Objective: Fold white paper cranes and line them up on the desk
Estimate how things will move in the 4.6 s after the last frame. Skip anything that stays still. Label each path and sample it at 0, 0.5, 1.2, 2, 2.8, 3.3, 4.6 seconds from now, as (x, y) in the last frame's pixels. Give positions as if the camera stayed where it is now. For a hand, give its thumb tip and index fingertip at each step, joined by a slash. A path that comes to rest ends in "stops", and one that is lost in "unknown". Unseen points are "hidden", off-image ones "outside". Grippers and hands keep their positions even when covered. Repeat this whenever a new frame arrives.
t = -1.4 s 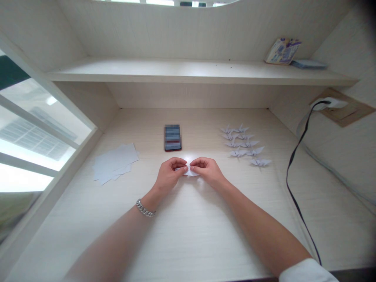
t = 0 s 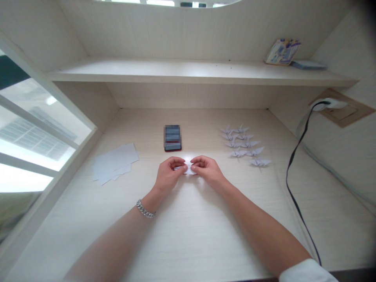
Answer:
left hand: (188, 168)/(185, 163) (187, 167)/(184, 163) (186, 167)/(187, 164) (188, 174)/(188, 170) (188, 172)/(187, 167) (188, 172)/(187, 168) (188, 170)/(190, 170)
right hand: (191, 169)/(191, 163) (193, 165)/(192, 162) (192, 170)/(193, 165) (191, 173)/(191, 168) (196, 174)/(192, 169) (194, 173)/(192, 168) (192, 170)/(191, 172)

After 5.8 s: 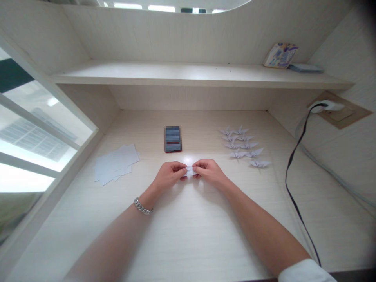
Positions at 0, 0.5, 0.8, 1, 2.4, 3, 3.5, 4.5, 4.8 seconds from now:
partly folded white paper: (190, 172) (188, 164) (189, 164) (190, 164) (188, 165) (190, 170) stops
left hand: (187, 170)/(190, 170) (185, 165)/(186, 164) (187, 166)/(188, 168) (188, 167)/(188, 169) (181, 162)/(180, 160) (190, 170)/(189, 168) stops
right hand: (194, 170)/(191, 171) (193, 166)/(193, 159) (192, 168)/(193, 157) (193, 169)/(194, 155) (193, 165)/(191, 163) (192, 168)/(190, 169) stops

